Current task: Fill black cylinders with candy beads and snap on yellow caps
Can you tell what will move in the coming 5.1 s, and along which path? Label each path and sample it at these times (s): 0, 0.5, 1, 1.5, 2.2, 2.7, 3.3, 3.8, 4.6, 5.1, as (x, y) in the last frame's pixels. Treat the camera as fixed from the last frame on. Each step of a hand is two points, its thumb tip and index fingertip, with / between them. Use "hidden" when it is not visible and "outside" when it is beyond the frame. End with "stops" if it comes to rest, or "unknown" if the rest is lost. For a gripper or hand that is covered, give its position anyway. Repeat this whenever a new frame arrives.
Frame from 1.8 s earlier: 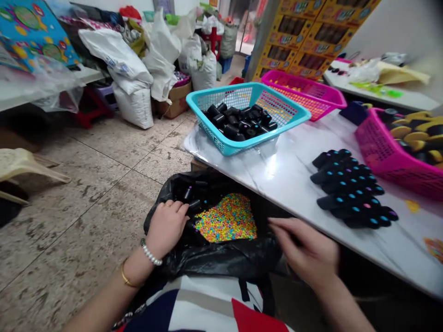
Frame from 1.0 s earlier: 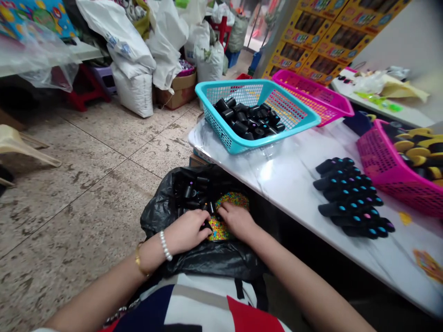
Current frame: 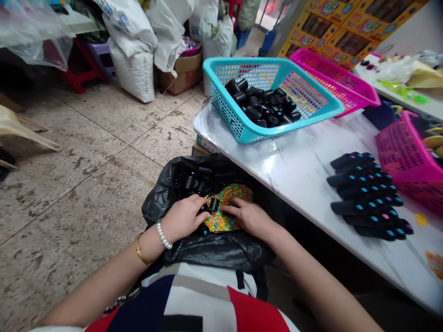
black cylinder with blue dot: (232, 213) (233, 215) (234, 217) (237, 226) outside hidden hidden hidden hidden hidden
black cylinder with pink dot: hidden hidden hidden (206, 202) (210, 206) (217, 207) (235, 207) (216, 226) (358, 270) (415, 241)
black cylinder with blue dot: (214, 204) (211, 209) (213, 218) (216, 215) (216, 215) (216, 215) hidden hidden (209, 218) (215, 220)
left hand: (209, 213)/(210, 202) (208, 212)/(210, 202) (212, 222)/(216, 216) (208, 209)/(211, 197) (208, 212)/(215, 203) (217, 209)/(220, 192) (224, 220)/(234, 203) (207, 204)/(212, 193) (209, 211)/(211, 214) (214, 221)/(213, 218)
right hand: (237, 216)/(221, 209) (222, 217)/(216, 215) (238, 220)/(228, 212) (237, 232)/(230, 220) (434, 277)/(442, 262) outside (240, 216)/(232, 198) (224, 227)/(214, 223) (351, 275)/(353, 257) (412, 250)/(433, 243)

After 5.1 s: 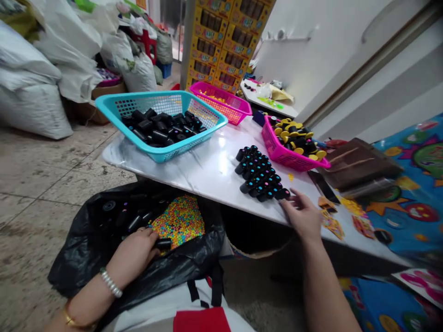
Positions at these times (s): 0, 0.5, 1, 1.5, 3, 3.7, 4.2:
black cylinder with blue dot: (163, 243) (169, 235) (169, 235) (169, 235) (192, 234) (304, 208) (279, 199)
black cylinder with purple dot: hidden hidden hidden hidden (145, 226) (161, 236) (166, 236)
left hand: (157, 245)/(158, 243) (165, 241)/(165, 236) (145, 222)/(139, 235) (150, 225)/(147, 226) (147, 233)/(144, 222) (155, 229)/(159, 217) (162, 233)/(164, 224)
right hand: (283, 200)/(291, 191) (172, 239)/(163, 224) (159, 243)/(152, 242) (173, 235)/(163, 233) (193, 244)/(191, 231) (301, 210)/(300, 201) (306, 199)/(310, 190)

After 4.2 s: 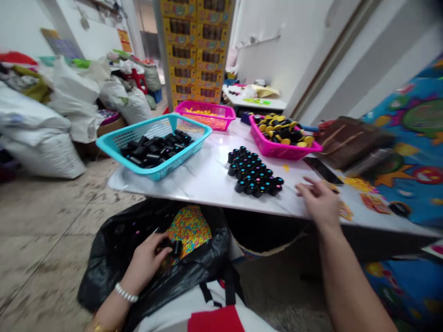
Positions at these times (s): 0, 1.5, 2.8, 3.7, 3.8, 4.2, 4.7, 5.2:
black cylinder with purple dot: (174, 247) (176, 247) (160, 249) (179, 237) (184, 234) (205, 239) (289, 195) (286, 187)
black cylinder with blue dot: hidden hidden (138, 231) (148, 234) (152, 235) (159, 238) (166, 237) (174, 240)
left hand: (169, 245)/(170, 236) (158, 249)/(160, 240) (144, 235)/(139, 221) (151, 240)/(153, 226) (153, 241)/(156, 226) (159, 244)/(163, 231) (167, 243)/(167, 231) (171, 250)/(174, 235)
right hand: (298, 186)/(301, 177) (182, 249)/(167, 243) (162, 252)/(152, 247) (182, 242)/(176, 234) (184, 241)/(181, 229) (207, 244)/(201, 232) (288, 198)/(292, 189) (225, 231)/(221, 214)

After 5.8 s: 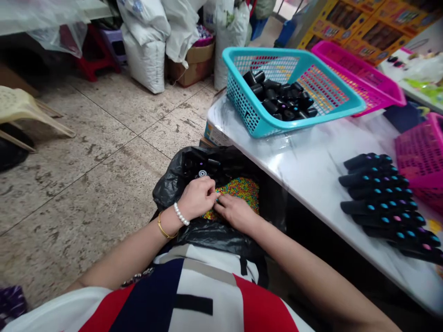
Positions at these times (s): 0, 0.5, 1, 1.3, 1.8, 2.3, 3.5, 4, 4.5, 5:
black cylinder with blue dot: (241, 204) (242, 204) (261, 211) (254, 211) (243, 210) (263, 216) (384, 276) outside outside outside
black cylinder with pink dot: hidden hidden (218, 195) (218, 196) (217, 198) (219, 200) (223, 201) (228, 203) (235, 208) (231, 208)
left hand: (216, 193)/(212, 196) (214, 199)/(214, 191) (215, 201)/(219, 193) (212, 201)/(215, 193) (216, 204)/(219, 195) (218, 206)/(223, 197) (224, 205)/(228, 197) (228, 207)/(233, 200) (231, 216)/(239, 204) (227, 208)/(230, 194)
right hand: (220, 209)/(217, 209) (246, 210)/(241, 200) (262, 216)/(258, 206) (233, 207)/(228, 206) (243, 217)/(241, 206) (269, 220)/(262, 210) (358, 275)/(363, 258) (438, 271)/outside (292, 235)/(295, 218) (236, 212)/(227, 204)

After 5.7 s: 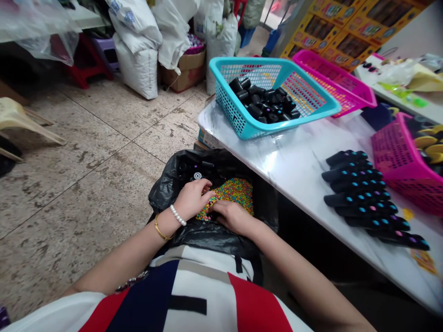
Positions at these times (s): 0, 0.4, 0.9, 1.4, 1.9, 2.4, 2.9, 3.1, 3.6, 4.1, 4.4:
black cylinder with pink dot: (215, 215) (220, 213) (224, 210) (225, 212) (226, 214) (389, 263) (409, 254) stops
black cylinder with yellow dot: hidden hidden hidden hidden hidden hidden (211, 187) (226, 205) (213, 202) (213, 207) (213, 212)
left hand: (213, 192)/(213, 187) (213, 193)/(213, 188) (210, 188)/(210, 183) (208, 186)/(206, 174) (204, 186)/(203, 175) (206, 184)/(201, 183) (217, 191)/(215, 184) (228, 205)/(225, 197) (212, 183)/(208, 182) (202, 188)/(200, 183) (200, 188)/(200, 185)
right hand: (218, 217)/(211, 213) (224, 219)/(219, 208) (225, 218)/(222, 205) (217, 207)/(213, 205) (231, 224)/(227, 210) (388, 272)/(398, 262) (421, 273)/outside (289, 232)/(292, 218) (217, 205)/(217, 192) (211, 208)/(206, 205) (215, 217)/(210, 208)

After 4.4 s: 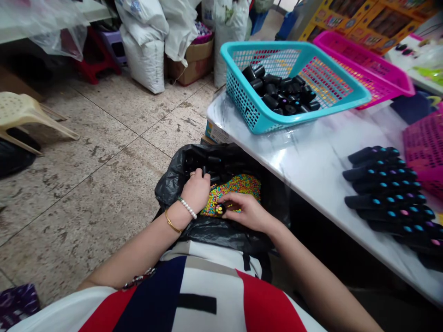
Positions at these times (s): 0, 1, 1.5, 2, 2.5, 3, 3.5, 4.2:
black cylinder with yellow dot: (220, 208) (423, 262) (429, 262) stops
black cylinder with purple dot: (204, 172) (222, 189) (232, 209) (230, 209) (229, 209) (232, 213) (284, 216) (256, 210)
black cylinder: hidden hidden hidden hidden (207, 173) (212, 179) (219, 186) (221, 190)
left hand: (207, 184)/(206, 181) (227, 195)/(224, 186) (239, 207)/(233, 197) (213, 183)/(209, 172) (214, 185)/(214, 176) (214, 184)/(211, 181) (224, 193)/(226, 182) (224, 195)/(228, 185)
right hand: (222, 214)/(217, 204) (418, 264)/(441, 269) (258, 226)/(253, 211) (218, 209)/(215, 209) (233, 211)/(227, 204) (234, 216)/(228, 207) (283, 222)/(284, 209) (262, 217)/(261, 207)

